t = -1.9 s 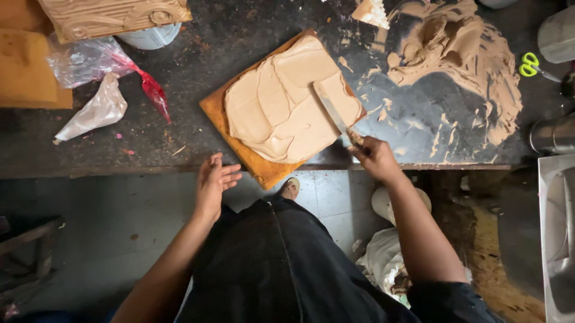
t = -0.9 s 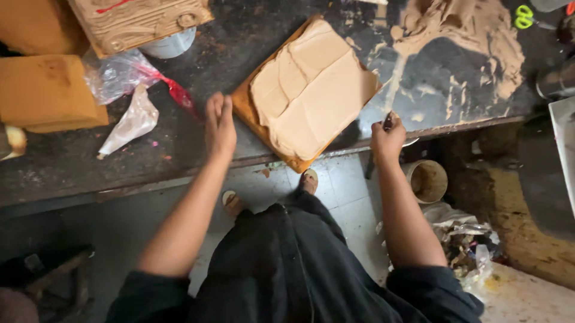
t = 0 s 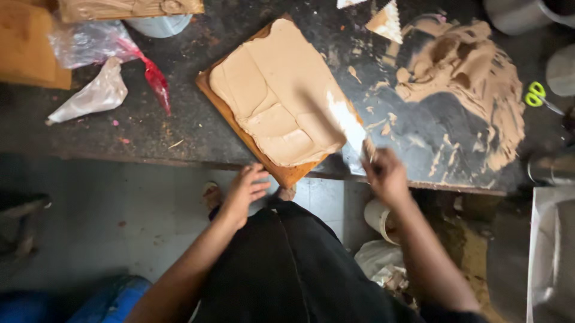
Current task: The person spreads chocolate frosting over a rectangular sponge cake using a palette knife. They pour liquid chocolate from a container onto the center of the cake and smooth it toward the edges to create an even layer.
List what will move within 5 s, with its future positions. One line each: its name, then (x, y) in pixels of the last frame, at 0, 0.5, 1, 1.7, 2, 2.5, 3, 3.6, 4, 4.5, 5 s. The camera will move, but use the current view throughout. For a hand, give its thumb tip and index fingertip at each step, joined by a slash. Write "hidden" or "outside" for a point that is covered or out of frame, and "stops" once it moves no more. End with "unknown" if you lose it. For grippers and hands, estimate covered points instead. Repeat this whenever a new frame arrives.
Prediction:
frosted rectangular sponge cake on a board: (279, 100) (279, 100) (279, 100) (284, 109) (268, 97) (275, 109) (275, 109) (275, 109) (275, 109) (282, 102) (267, 103)
palette knife with black handle: (356, 136) (354, 144) (301, 166) (366, 142) (365, 79) (365, 149) (324, 140) (262, 167) (299, 145) (376, 122) (362, 101)
left hand: (252, 168)/(262, 168) (244, 164)/(254, 166) (243, 165)/(254, 168) (208, 72)/(199, 56) (193, 138)/(176, 127) (215, 166)/(215, 155) (207, 166)/(212, 156) (187, 167)/(198, 158) (188, 159)/(198, 152) (203, 80)/(184, 62) (225, 168)/(221, 157)
right hand: (364, 162)/(368, 158) (360, 165)/(362, 151) (310, 189)/(316, 184) (354, 151)/(356, 141) (365, 80)/(355, 79) (366, 174)/(373, 170) (328, 165)/(332, 158) (269, 196)/(280, 199) (308, 174)/(312, 176) (356, 136)/(363, 128) (362, 129)/(373, 134)

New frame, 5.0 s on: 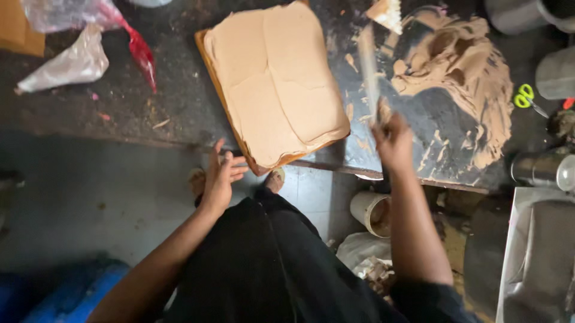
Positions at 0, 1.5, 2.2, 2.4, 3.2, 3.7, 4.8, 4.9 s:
frosted rectangular sponge cake on a board: (274, 85) (274, 85) (274, 85) (274, 85) (293, 98) stops
palette knife with black handle: (374, 94) (326, 146) (272, 173) (321, 151) (403, 86) (360, 147) (408, 167) (447, 251)
left hand: (226, 152)/(223, 141) (190, 142)/(197, 135) (184, 145)/(192, 139) (186, 134)/(193, 128) (206, 132)/(201, 120) (210, 131)/(208, 124) (292, 216)/(294, 211) (318, 247)/(314, 227)
right hand: (370, 124)/(381, 130) (324, 177)/(330, 174) (272, 202)/(278, 193) (321, 180)/(325, 181) (392, 100)/(399, 86) (354, 169)/(364, 162) (370, 173)/(366, 174) (474, 200)/(474, 197)

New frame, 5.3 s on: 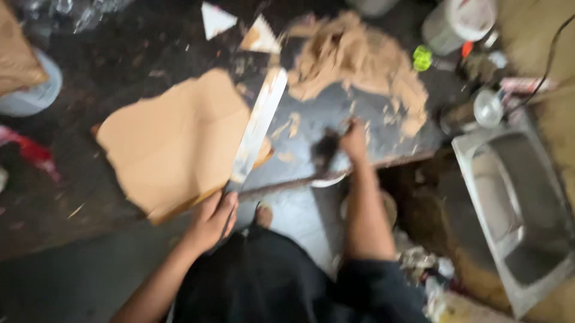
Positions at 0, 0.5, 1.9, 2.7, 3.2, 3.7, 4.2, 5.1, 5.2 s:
palette knife with black handle: (250, 148) (300, 136) (249, 142) (213, 138) (242, 155) (240, 115) (266, 135) (163, 192) (176, 145)
left hand: (233, 197)/(231, 210) (263, 198)/(249, 198) (223, 198)/(209, 196) (192, 201)/(202, 216) (192, 216)/(187, 207) (248, 208)/(233, 189) (207, 220)/(208, 210) (198, 235)/(198, 218) (214, 223)/(215, 208)
right hand: (334, 129)/(345, 122) (274, 168)/(273, 165) (243, 190)/(272, 131) (235, 166)/(231, 157) (371, 99)/(373, 86) (233, 166)/(246, 131) (274, 169)/(277, 148) (201, 223)/(179, 208) (195, 186)/(183, 181)

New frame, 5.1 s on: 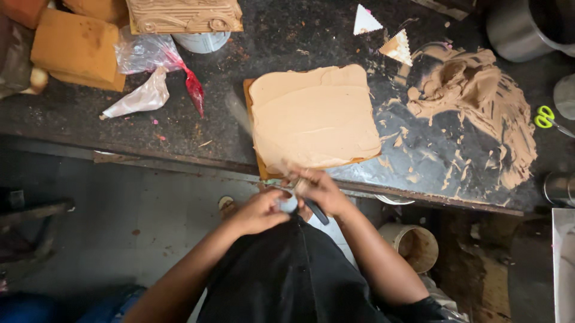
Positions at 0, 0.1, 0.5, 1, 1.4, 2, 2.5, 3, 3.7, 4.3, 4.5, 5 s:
palette knife with black handle: (274, 161) (306, 126) (355, 196) (391, 121) (370, 126) (351, 117) (311, 109) (268, 127) (456, 170) (386, 162) (397, 136) (402, 149)
left hand: (287, 211)/(289, 196) (312, 207)/(313, 193) (343, 213)/(337, 204) (359, 204)/(352, 166) (296, 203)/(300, 182) (277, 200)/(286, 179) (248, 202)/(257, 178) (235, 204)/(244, 180) (361, 216)/(355, 201) (354, 202)/(341, 196) (379, 218)/(374, 190) (321, 212)/(321, 199)
right hand: (295, 202)/(281, 180) (307, 168)/(299, 160) (507, 151)/(512, 141) (361, 163)/(385, 141) (368, 162)/(376, 151) (349, 148)/(358, 136) (314, 141)/(321, 130) (281, 157)/(284, 146) (426, 159)/(423, 155) (381, 181)/(384, 162) (389, 166)/(392, 159) (397, 172)/(403, 170)

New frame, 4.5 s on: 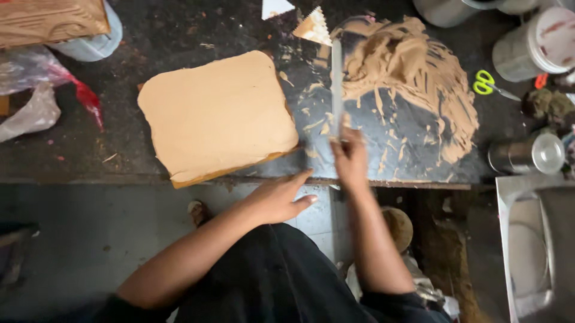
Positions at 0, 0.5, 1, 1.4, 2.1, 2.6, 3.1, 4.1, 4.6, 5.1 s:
palette knife with black handle: (338, 108) (342, 121) (310, 133) (312, 133) (301, 136) (253, 149) (180, 181) (311, 121) (309, 118) (305, 118)
left hand: (313, 198)/(307, 169) (251, 198)/(255, 183) (224, 211)/(231, 195) (221, 213)/(229, 198) (218, 217)/(225, 203) (209, 218)/(216, 204) (200, 222)/(206, 207) (282, 190)/(284, 164) (217, 203)/(218, 188) (221, 209)/(224, 196)
right hand: (332, 141)/(336, 133) (339, 147)/(345, 144) (311, 157)/(317, 154) (312, 158)/(318, 153) (303, 161)/(308, 155) (259, 172)/(262, 163) (199, 201)/(191, 182) (281, 168)/(293, 141) (310, 147)/(319, 138) (306, 143)/(312, 138)

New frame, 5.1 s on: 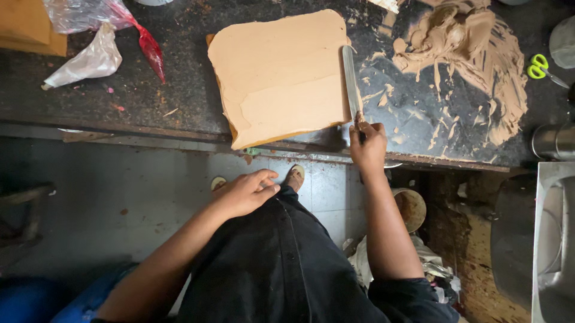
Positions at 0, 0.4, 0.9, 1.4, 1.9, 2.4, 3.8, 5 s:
palette knife with black handle: (354, 103) (326, 104) (241, 128) (283, 89) (360, 100) (365, 79) (385, 23) (419, 94)
left hand: (278, 189)/(275, 176) (269, 190)/(267, 177) (244, 193)/(244, 181) (268, 172)/(270, 169) (326, 164)/(311, 161) (336, 182)/(331, 168) (276, 162)/(272, 147) (360, 141)/(348, 131)
right hand: (354, 128)/(359, 123) (330, 133)/(334, 120) (261, 156)/(262, 148) (280, 137)/(277, 140) (434, 105)/(423, 108) (361, 100)/(360, 95) (375, 53)/(377, 47) (378, 118)/(378, 115)

